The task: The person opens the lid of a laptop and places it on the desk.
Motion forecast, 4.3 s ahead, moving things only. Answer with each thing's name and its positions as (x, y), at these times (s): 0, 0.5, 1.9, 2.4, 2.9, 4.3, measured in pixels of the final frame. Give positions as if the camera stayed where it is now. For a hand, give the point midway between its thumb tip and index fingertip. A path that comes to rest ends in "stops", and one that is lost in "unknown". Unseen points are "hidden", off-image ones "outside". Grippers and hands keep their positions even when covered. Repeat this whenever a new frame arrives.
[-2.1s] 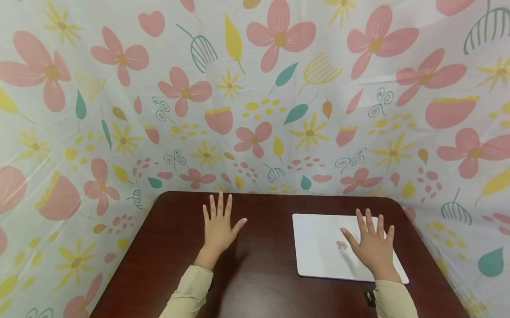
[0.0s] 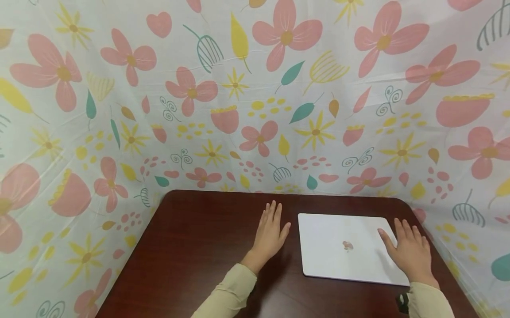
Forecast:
silver laptop: (351, 247) (351, 247) (341, 245) (333, 244) (321, 243) (290, 241)
left hand: (293, 214) (301, 221) (308, 239) (299, 238) (288, 236) (258, 236)

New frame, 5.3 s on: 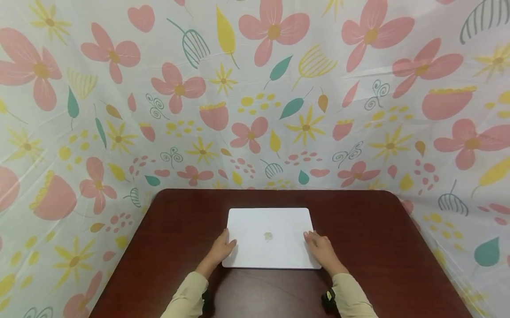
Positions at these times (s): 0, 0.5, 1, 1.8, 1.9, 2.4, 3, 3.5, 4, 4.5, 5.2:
left hand: (239, 235) (233, 235) (230, 236) (231, 250) (231, 251) (230, 254) (229, 252) (227, 252) (231, 254) (233, 257) (234, 257)
right hand: (315, 233) (308, 233) (308, 238) (309, 256) (310, 258) (314, 259) (316, 256) (317, 251) (317, 243) (318, 237) (318, 224)

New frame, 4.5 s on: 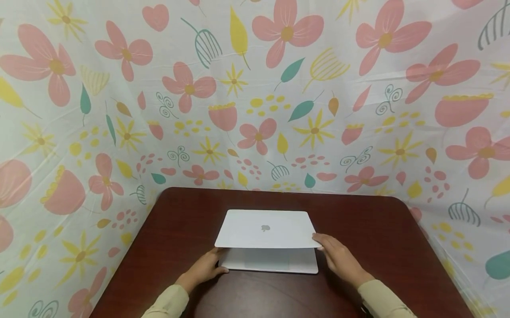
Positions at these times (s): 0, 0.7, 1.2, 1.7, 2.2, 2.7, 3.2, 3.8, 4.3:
silver laptop: (267, 238) (268, 237) (268, 236) (269, 236) (270, 229) (271, 223) stops
right hand: (324, 241) (324, 229) (324, 215) (325, 209) (326, 189) (323, 188) (320, 199) stops

